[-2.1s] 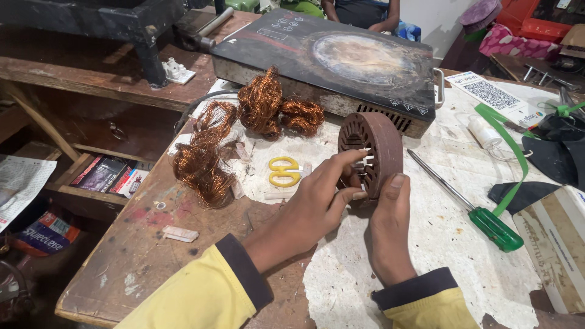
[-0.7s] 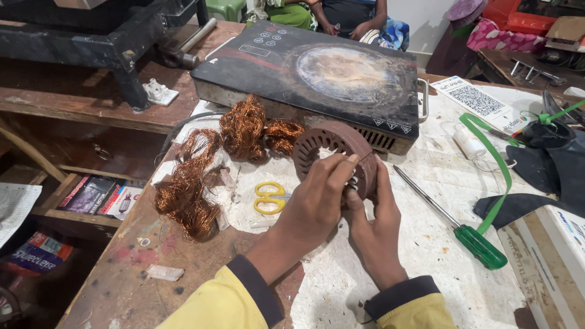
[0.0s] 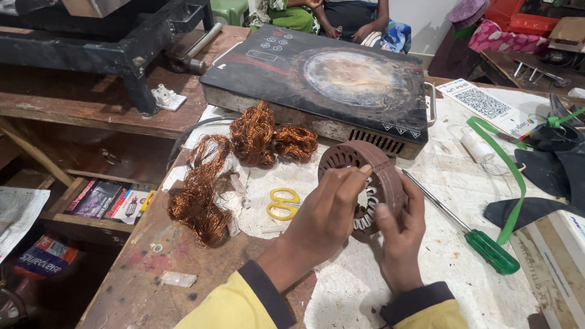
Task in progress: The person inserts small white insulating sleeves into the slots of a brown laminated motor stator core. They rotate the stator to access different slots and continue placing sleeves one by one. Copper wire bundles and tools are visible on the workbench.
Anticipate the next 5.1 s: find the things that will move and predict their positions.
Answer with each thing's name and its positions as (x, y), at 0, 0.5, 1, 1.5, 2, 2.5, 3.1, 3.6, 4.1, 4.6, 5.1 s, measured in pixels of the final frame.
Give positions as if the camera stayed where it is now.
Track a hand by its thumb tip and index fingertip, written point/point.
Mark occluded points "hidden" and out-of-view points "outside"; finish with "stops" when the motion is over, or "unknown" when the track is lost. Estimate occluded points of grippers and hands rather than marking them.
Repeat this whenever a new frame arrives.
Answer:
brown motor stator core: (361, 190) (364, 190) (366, 194) (369, 195) (368, 196) (373, 201) (376, 201) (372, 199) (388, 202) (392, 201) (384, 199)
left hand: (353, 194)/(363, 169) (365, 192)/(365, 170) (363, 204)/(378, 183) (379, 205)/(383, 173) (378, 212)/(381, 177) (392, 229)/(403, 198) (391, 233)/(407, 205) (390, 225)/(398, 199) (398, 232)/(409, 169) (393, 219)/(406, 172) (385, 208)/(397, 162)
right hand: (382, 206)/(396, 176) (416, 181)/(392, 172) (409, 189)/(403, 180) (411, 193)/(409, 179) (416, 197)/(406, 180) (418, 198)/(413, 186) (416, 199)/(416, 187) (418, 193)/(415, 184) (420, 199)/(421, 189) (427, 202)/(420, 186) (418, 194)/(418, 185)

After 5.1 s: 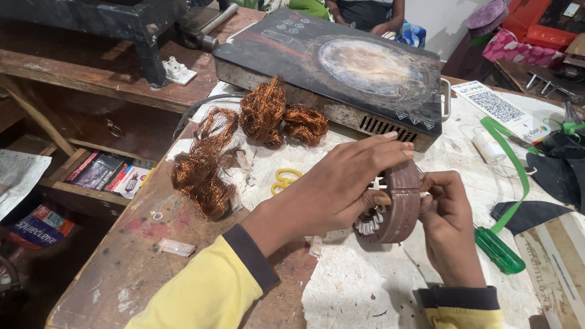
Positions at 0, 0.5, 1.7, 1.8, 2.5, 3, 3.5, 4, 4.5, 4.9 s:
brown motor stator core: (388, 194) (384, 196) (390, 196) (391, 195) (387, 179) (377, 172) (360, 165) (359, 178) (369, 199) (372, 211)
stained white insulating sleeve: hidden hidden (437, 197) (441, 195) (360, 286) stops
left hand: (389, 201)/(407, 154) (388, 191)/(397, 143) (396, 203)/(403, 149) (396, 199)/(402, 147) (390, 192)/(384, 135) (375, 173)/(360, 118) (357, 154)/(330, 109) (359, 157)/(325, 123) (379, 176)/(342, 140) (388, 188)/(349, 151)
right hand: (422, 193)/(423, 183) (419, 197)/(427, 195) (466, 195)/(445, 198) (471, 195)/(450, 198) (437, 186)/(417, 171) (416, 189)/(393, 170) (395, 184)/(390, 168) (407, 183)/(391, 173) (427, 182)/(397, 185) (433, 189)/(414, 197)

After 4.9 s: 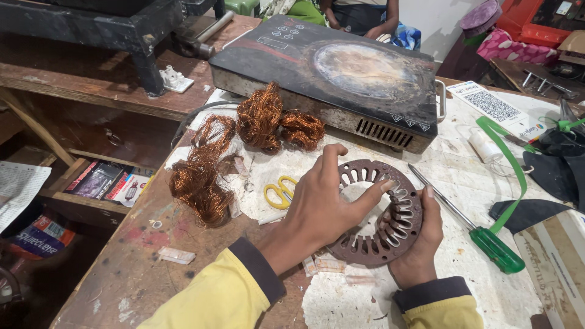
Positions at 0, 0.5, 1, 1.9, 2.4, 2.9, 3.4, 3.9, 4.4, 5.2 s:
brown motor stator core: (372, 213) (375, 216) (376, 217) (375, 222) (376, 222) (374, 222) (378, 221) (380, 223) stops
left hand: (387, 190)/(346, 154) (388, 192)/(353, 154) (386, 195)/(361, 146) (392, 204)/(359, 147) (392, 204)/(357, 145) (392, 205)/(356, 148) (396, 206)/(358, 146) (395, 207)/(363, 150) (395, 202)/(364, 141) (400, 213)/(365, 124)
right hand: (431, 190)/(413, 197) (429, 184)/(394, 190) (432, 189)/(395, 189) (411, 202)/(408, 188) (417, 200)/(405, 185) (411, 203)/(402, 190) (414, 203)/(407, 186) (417, 206)/(412, 187) (416, 208)/(413, 189) (417, 213)/(415, 189)

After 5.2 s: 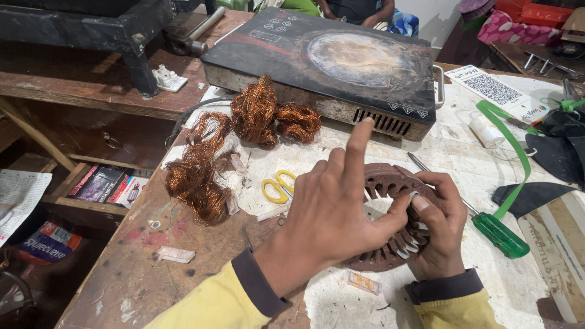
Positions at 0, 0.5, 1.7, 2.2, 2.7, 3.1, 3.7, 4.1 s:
brown motor stator core: (382, 217) (385, 214) (382, 217) (383, 236) (381, 232) (378, 233) (368, 225) (358, 214)
left hand: (401, 203)/(362, 114) (399, 197)/(349, 114) (388, 180)/(365, 132) (393, 176)/(396, 157) (388, 198)/(407, 159) (388, 205)/(410, 159) (351, 149)/(358, 122) (374, 183)/(364, 146)
right hand: (419, 201)/(416, 177) (415, 199)/(415, 179) (435, 200)/(410, 180) (461, 196)/(418, 199) (458, 196)/(417, 196) (450, 196)/(416, 200) (442, 181)/(404, 187) (406, 190)/(394, 171)

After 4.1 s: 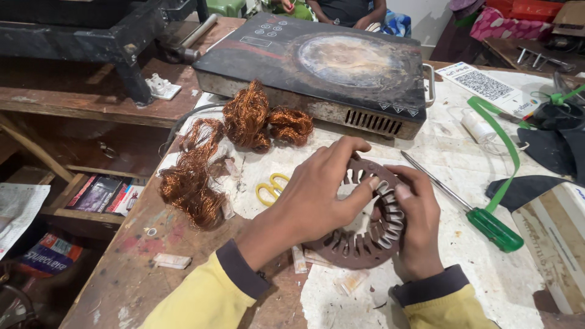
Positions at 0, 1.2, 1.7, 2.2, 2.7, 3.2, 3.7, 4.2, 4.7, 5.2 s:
brown motor stator core: (355, 214) (368, 219) (374, 220) (370, 221) (369, 222) (368, 221) (361, 236) (356, 235) (359, 234) (361, 232)
left hand: (369, 183)/(359, 147) (387, 206)/(381, 142) (399, 207)/(387, 133) (390, 210)/(385, 142) (391, 210)/(388, 144) (385, 214)/(385, 146) (391, 213)/(391, 178) (365, 200)/(385, 188) (368, 201)/(372, 176) (350, 190)/(349, 175)
right hand: (401, 188)/(390, 170) (401, 206)/(405, 176) (412, 212)/(409, 175) (408, 211)/(403, 174) (406, 213)/(405, 175) (406, 215)/(402, 176) (412, 241)/(413, 200) (455, 209)/(424, 189) (457, 207)/(423, 191) (448, 195)/(415, 193)

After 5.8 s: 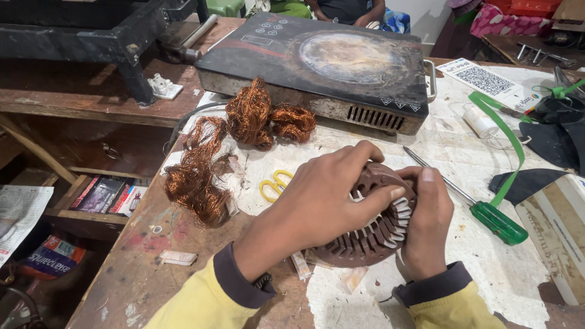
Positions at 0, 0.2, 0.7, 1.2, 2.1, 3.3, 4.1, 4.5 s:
brown motor stator core: (361, 216) (351, 208) (359, 194) (358, 196) (360, 201) (364, 204) (361, 204) (352, 203)
left hand: (398, 194)/(371, 163) (376, 175)/(352, 162) (380, 170)/(357, 155) (370, 176)/(360, 146) (380, 186)/(368, 148) (377, 196)/(368, 154) (379, 200)/(369, 155) (365, 174)/(369, 159)
right hand: (430, 173)/(400, 177) (407, 176)/(383, 171) (403, 188)/(394, 159) (394, 183)/(393, 165) (398, 195)/(398, 175) (397, 199)/(399, 177) (397, 195)/(398, 176) (386, 196)/(392, 180)

